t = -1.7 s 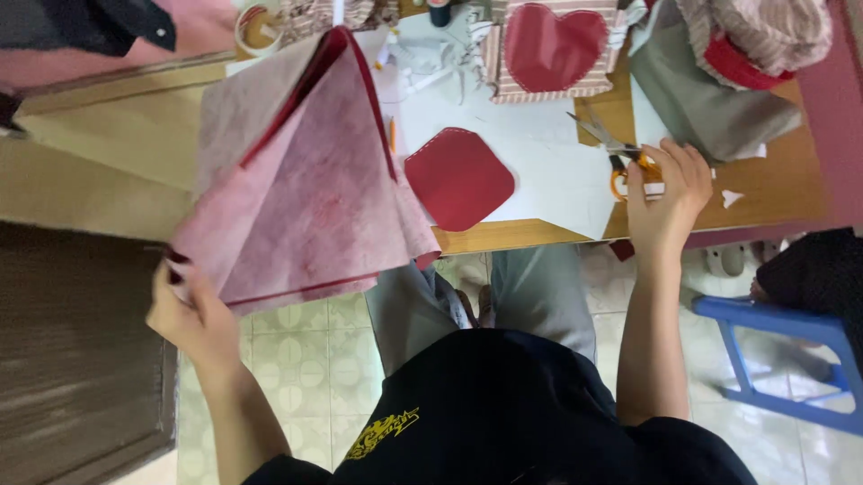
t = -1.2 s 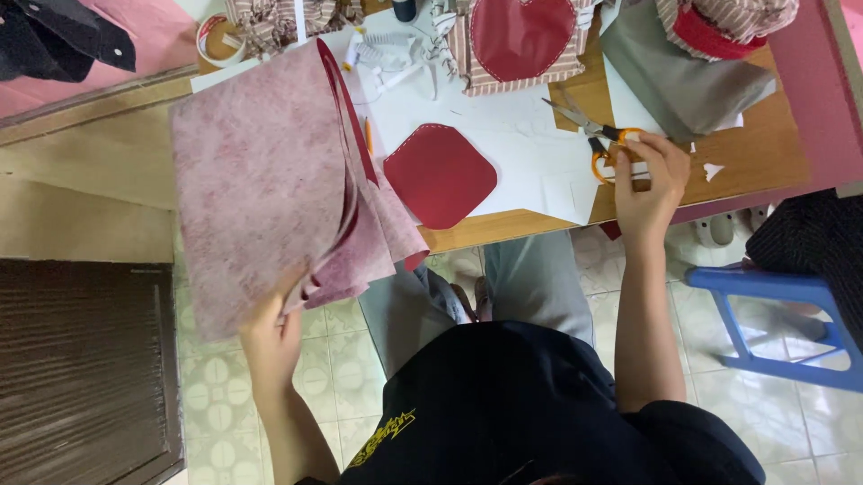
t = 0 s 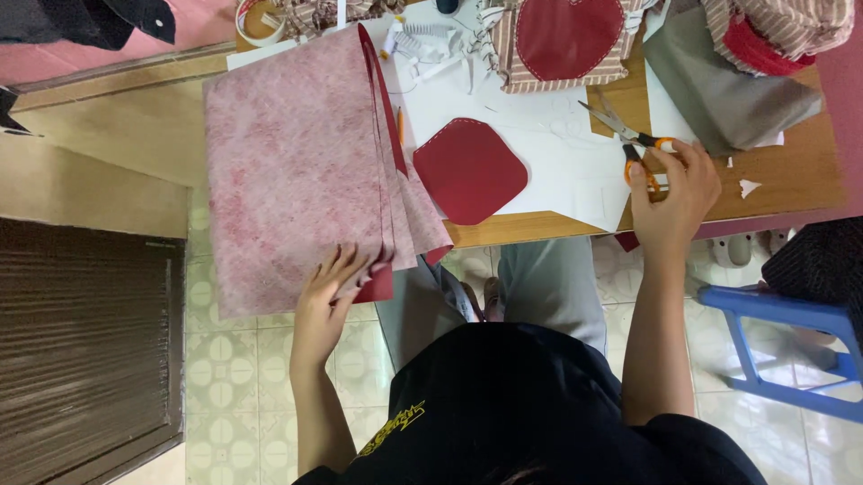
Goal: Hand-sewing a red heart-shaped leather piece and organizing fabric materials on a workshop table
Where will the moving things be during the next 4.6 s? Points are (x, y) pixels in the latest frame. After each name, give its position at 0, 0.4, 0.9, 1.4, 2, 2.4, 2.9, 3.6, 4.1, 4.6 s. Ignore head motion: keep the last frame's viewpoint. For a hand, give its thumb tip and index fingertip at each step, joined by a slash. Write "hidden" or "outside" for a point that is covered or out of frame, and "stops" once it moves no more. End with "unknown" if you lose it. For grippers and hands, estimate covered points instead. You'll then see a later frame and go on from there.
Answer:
folded red leather sheet with pink backing: (310, 168) (313, 170) (294, 179) (305, 176) (302, 170) (239, 160) (220, 190) (230, 147) (239, 154) (225, 162)
white tape roll: hidden hidden hidden hidden hidden (284, 200) (284, 200) (272, 211) (281, 216) (339, 158)
left hand: (355, 284)/(363, 254) (231, 292)/(222, 289) (180, 298)/(174, 280) (369, 286)/(369, 251) (323, 279)/(331, 253) (221, 263)/(215, 255) (200, 264)/(195, 250) (209, 265)/(203, 250) (211, 261)/(198, 246) (207, 262)/(204, 250)
right hand: (637, 165)/(651, 152) (508, 215)/(524, 180) (376, 284)/(367, 227) (458, 221)/(455, 196) (480, 203)/(482, 188) (485, 200)/(486, 186) (436, 218)/(432, 208) (293, 239)/(287, 229) (305, 232)/(297, 225) (382, 178)/(368, 165)

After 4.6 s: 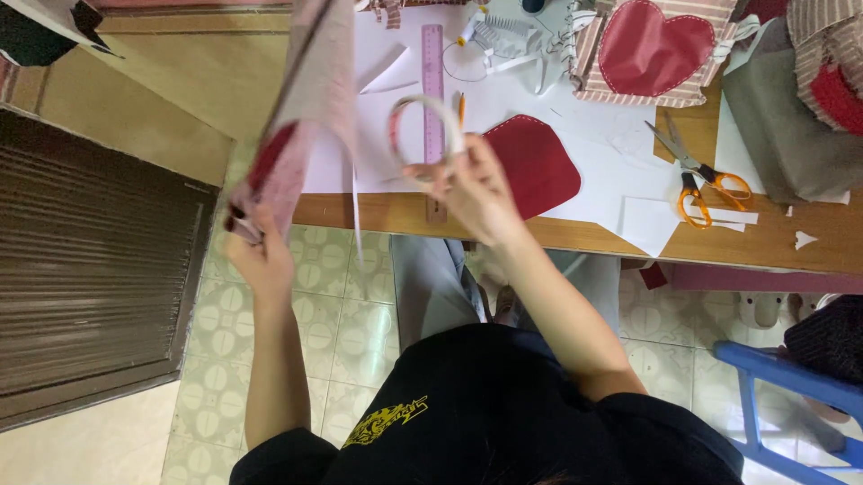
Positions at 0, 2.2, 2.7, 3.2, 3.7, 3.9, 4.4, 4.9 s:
folded red leather sheet with pink backing: (303, 121) (337, 213) (397, 282) (596, 253) (638, 247) (614, 227) (411, 174) (316, 148)
white tape roll: (425, 136) outside outside outside outside outside outside hidden
left hand: (267, 212)/(266, 200) (113, 384)/(96, 353) unknown
right hand: (460, 164)/(449, 148) (487, 149)/outside (600, 274)/(571, 248) (778, 303)/(806, 300) (793, 313)/(803, 314) (775, 305)/(777, 289) (573, 214)/(593, 156) unknown

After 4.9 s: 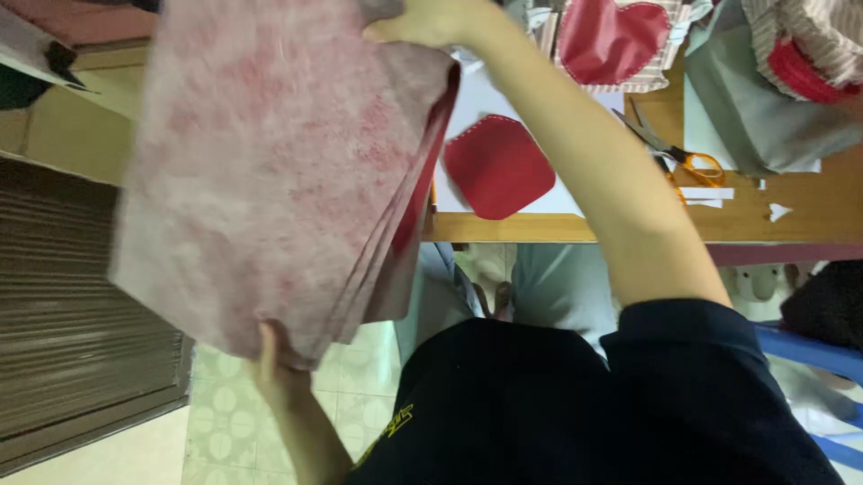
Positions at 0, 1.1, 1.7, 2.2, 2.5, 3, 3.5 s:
folded red leather sheet with pink backing: (290, 168) (319, 202) (321, 197) (321, 192) stops
left hand: (264, 320)/(254, 304) (302, 314)/(289, 308) (299, 305)/(286, 300) (306, 301)/(296, 295) (295, 289)/(302, 279) (289, 300)/(271, 296) (472, 216)/(460, 190)

